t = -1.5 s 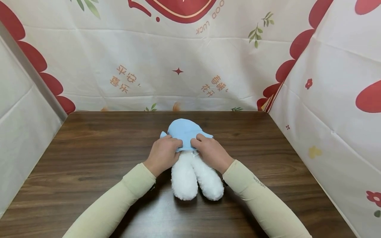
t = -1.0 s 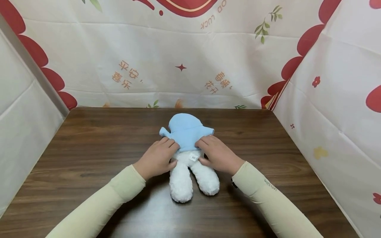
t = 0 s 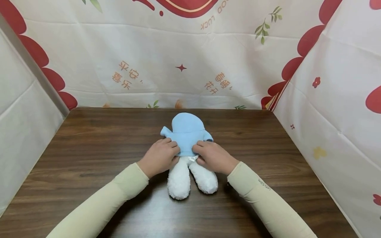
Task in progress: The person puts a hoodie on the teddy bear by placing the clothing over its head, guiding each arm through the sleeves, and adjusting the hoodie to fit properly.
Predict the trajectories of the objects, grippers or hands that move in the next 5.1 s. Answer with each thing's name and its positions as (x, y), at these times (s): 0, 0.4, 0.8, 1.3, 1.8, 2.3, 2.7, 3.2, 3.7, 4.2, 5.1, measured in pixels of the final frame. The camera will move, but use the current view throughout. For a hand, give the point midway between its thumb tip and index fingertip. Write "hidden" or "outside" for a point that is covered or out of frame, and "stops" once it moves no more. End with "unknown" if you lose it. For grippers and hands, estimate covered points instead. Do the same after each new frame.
left hand: (183, 156) (186, 147) (191, 144) (189, 146) (185, 152) (187, 149) (188, 145) (188, 139) (189, 143) (188, 146) (188, 147)
right hand: (203, 156) (199, 147) (197, 143) (198, 147) (203, 151) (202, 152) (202, 150) (196, 139) (196, 144) (197, 146) (197, 148)

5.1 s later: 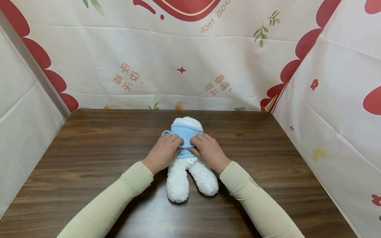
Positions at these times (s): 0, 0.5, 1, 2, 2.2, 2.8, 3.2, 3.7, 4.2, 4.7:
light blue toy hoodie: (186, 141) (185, 142) (185, 141) (187, 140) (188, 140) (188, 140) (187, 136) (189, 138) (188, 137) (191, 134)
left hand: (188, 148) (188, 149) (186, 156) (185, 156) (186, 154) (184, 154) (189, 154) (194, 158) (193, 156) (193, 146)
right hand: (197, 149) (198, 149) (198, 144) (203, 156) (204, 156) (202, 157) (211, 147) (215, 147) (213, 143) (211, 141)

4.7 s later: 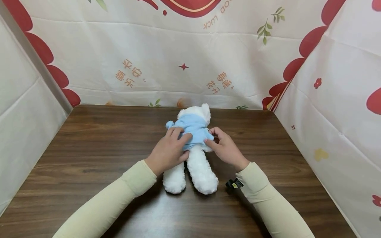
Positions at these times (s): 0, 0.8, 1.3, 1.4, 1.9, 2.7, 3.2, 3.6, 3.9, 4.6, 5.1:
white teddy bear: (192, 147) (199, 151) (190, 150) (188, 151) (183, 152) (180, 154) stops
light blue toy hoodie: (192, 132) (192, 134) (192, 128) (188, 129) (185, 132) (183, 134) (182, 134) (181, 136) (179, 139) (180, 146) (181, 140)
left hand: (195, 144) (197, 144) (192, 139) (188, 139) (175, 138) (178, 147) (178, 148) (178, 150) (177, 154) (176, 157) (170, 150)
right hand: (212, 139) (202, 141) (206, 145) (204, 145) (211, 139) (201, 146) (200, 144) (198, 145) (197, 146) (196, 149) (205, 149)

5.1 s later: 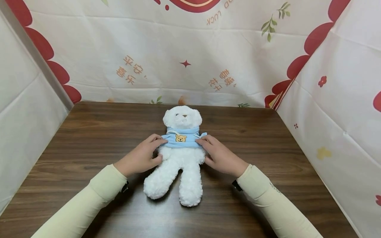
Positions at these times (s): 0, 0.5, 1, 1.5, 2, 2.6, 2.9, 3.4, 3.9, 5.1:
white teddy bear: (181, 153) (182, 153) (183, 144) (182, 144) (182, 144) (183, 145) (183, 144) (184, 145) (183, 146) (180, 147)
left hand: (172, 148) (174, 152) (173, 149) (178, 156) (178, 141) (179, 144) (181, 141) (182, 143) (177, 134) (188, 147)
right hand: (207, 147) (207, 153) (207, 148) (204, 152) (200, 143) (201, 145) (200, 135) (204, 131) (201, 131) (202, 138)

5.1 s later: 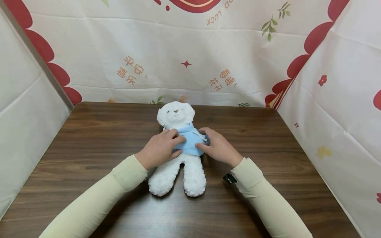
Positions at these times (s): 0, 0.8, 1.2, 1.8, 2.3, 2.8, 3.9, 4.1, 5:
right hand: (203, 138) (200, 140) (201, 145) (201, 145) (198, 143) (200, 143) (203, 145) (204, 145) (203, 142)

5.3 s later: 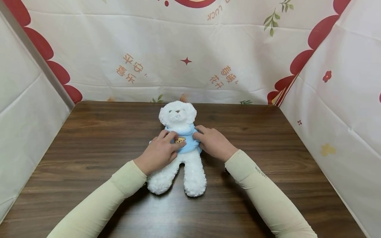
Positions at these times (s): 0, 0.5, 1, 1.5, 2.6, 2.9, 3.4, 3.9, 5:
left hand: (188, 146) (188, 146) (188, 146) (188, 145) (186, 146) (186, 146) (187, 146) (190, 144) (184, 127)
right hand: (203, 141) (212, 139) (217, 144) (217, 138) (217, 138) (221, 134) (223, 131) (205, 144) (198, 144)

